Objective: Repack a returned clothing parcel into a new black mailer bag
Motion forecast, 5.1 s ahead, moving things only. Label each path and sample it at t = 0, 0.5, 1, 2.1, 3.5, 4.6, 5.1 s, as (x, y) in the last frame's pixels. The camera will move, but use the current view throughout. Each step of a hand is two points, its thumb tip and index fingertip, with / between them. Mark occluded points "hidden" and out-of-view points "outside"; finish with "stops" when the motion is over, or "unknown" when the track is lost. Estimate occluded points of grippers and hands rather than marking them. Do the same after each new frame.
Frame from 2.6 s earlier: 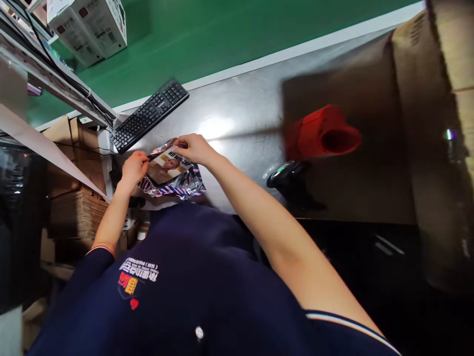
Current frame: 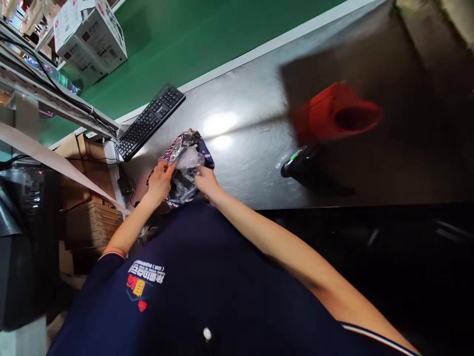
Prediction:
purple striped foil mailer bag: (181, 166) (175, 153) (170, 153) (161, 161) stops
dark garment in clear wrapping: hidden (258, 158) (243, 157) (233, 157) (245, 152) (252, 102) (251, 97)
empty clear plastic bag: hidden (342, 152) (307, 150) (223, 100) (188, 114) hidden (184, 187)
left hand: (163, 174)/(173, 162) (165, 167)/(172, 153) (174, 173)/(178, 157) (235, 108)/(215, 61) (143, 98)/(147, 112) unknown

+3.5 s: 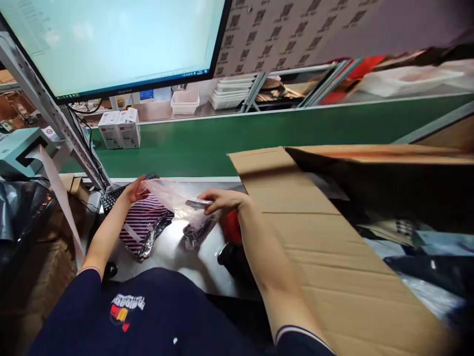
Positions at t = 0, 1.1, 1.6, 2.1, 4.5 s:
dark garment in clear wrapping: (197, 231) (202, 204) (202, 202) stops
empty clear plastic bag: (172, 196) hidden (149, 253) (159, 257) hidden

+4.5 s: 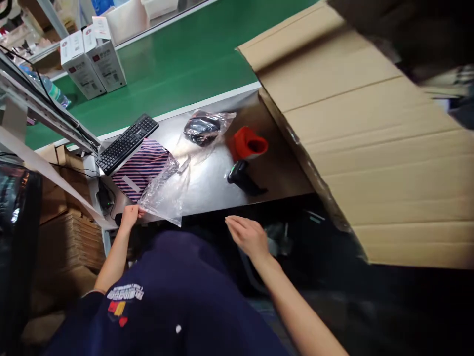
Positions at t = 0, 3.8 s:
right hand: (221, 223)/(217, 222) (174, 150)/(173, 145)

